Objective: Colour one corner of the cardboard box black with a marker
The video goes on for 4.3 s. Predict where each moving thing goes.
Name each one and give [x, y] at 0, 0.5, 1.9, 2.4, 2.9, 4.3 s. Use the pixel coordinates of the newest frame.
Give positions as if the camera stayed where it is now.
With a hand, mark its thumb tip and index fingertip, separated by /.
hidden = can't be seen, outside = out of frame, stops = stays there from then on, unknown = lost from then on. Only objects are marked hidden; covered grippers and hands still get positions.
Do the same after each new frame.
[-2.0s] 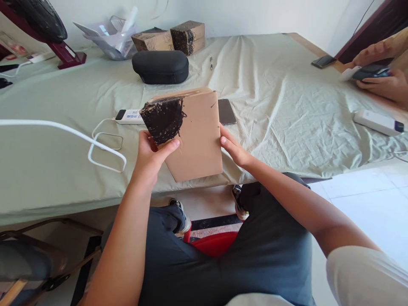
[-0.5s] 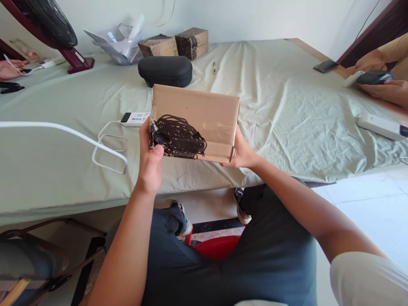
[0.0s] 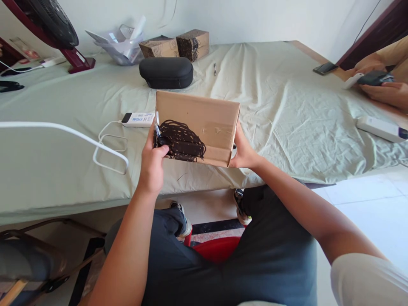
cardboard box with a blackened corner: [197, 128] [195, 129] [199, 143] [180, 135] hidden [181, 126]
black marker pen: hidden [234, 147] hidden [218, 137] [219, 135] [224, 166]
right hand: [218, 171]/[220, 111] [217, 170]/[220, 113] [234, 145]/[211, 128] [219, 139]/[219, 136] [216, 136]/[222, 141] [206, 150]/[208, 152]

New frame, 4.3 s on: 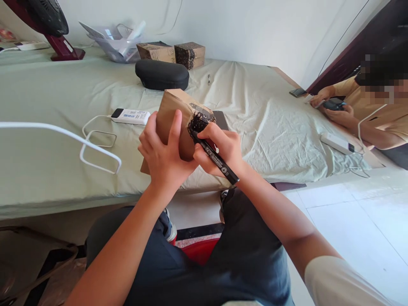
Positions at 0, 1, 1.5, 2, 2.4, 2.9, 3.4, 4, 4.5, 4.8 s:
cardboard box with a blackened corner: [178, 123] [175, 131] [179, 136] [176, 129] [173, 124] stops
black marker pen: [217, 160] [228, 148] [220, 150] [230, 123] [223, 136] [221, 142] [213, 141] [209, 137] [212, 138] [214, 139]
left hand: [200, 145]/[180, 113] [186, 152]/[152, 104] [181, 155]/[147, 103] unknown
right hand: [202, 145]/[204, 147] [212, 141]/[214, 141] [203, 144]/[204, 139] [237, 113]/[228, 107] [221, 139]/[219, 136] [221, 146]/[218, 144] [214, 144]/[211, 141] [206, 137]/[206, 136] unknown

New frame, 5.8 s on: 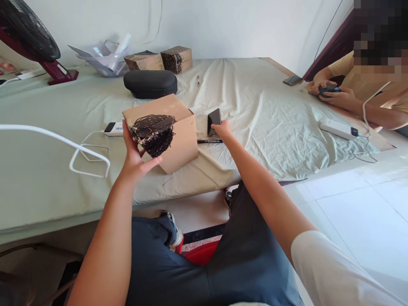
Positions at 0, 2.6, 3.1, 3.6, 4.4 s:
cardboard box with a blackened corner: [163, 133] [161, 126] [158, 122] [170, 108] [169, 136]
dark smartphone: [214, 122] [226, 123] [225, 125] [231, 122] [231, 122]
left hand: [164, 163]/[124, 120] [153, 143]/[111, 114] [147, 143]/[104, 115] [156, 153]/[119, 112] [165, 166]/[103, 127]
right hand: [212, 127]/[214, 125] [229, 124]/[230, 119] [216, 123]/[217, 118] [206, 144]/[206, 110] [208, 163]/[211, 103]

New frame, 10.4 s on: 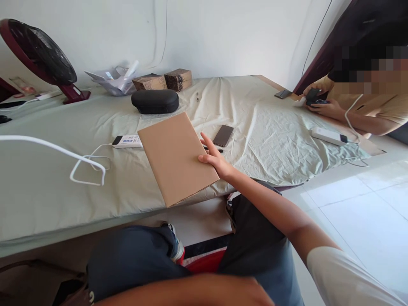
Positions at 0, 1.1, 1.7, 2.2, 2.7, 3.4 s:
cardboard box with a blackened corner: [178, 158] [167, 149] [193, 158] [196, 158] [196, 157] [181, 156]
dark smartphone: [223, 136] [223, 133] [221, 129] [220, 126] [215, 126] [208, 126]
left hand: [268, 283]/[256, 273] [159, 154]/[148, 150] [182, 159]/[167, 149] [183, 159]/[172, 152] [182, 159]/[171, 153] [169, 157]/[159, 153]
right hand: [197, 157]/[200, 131] [212, 140]/[226, 130] [215, 136]/[224, 126] [214, 133]/[223, 121] [203, 128]/[215, 120] [202, 131]/[213, 122]

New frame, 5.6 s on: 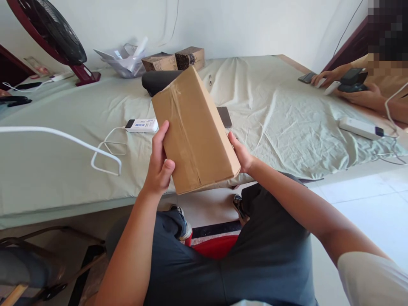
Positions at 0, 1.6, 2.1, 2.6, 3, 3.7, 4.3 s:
cardboard box with a blackened corner: [195, 132] [187, 133] [202, 137] [201, 129] [198, 136] [182, 148] [185, 143]
black marker pen: [231, 137] [231, 137] hidden hidden hidden [221, 136] [218, 136]
left hand: [170, 163]/[167, 123] [194, 158]/[161, 123] unknown

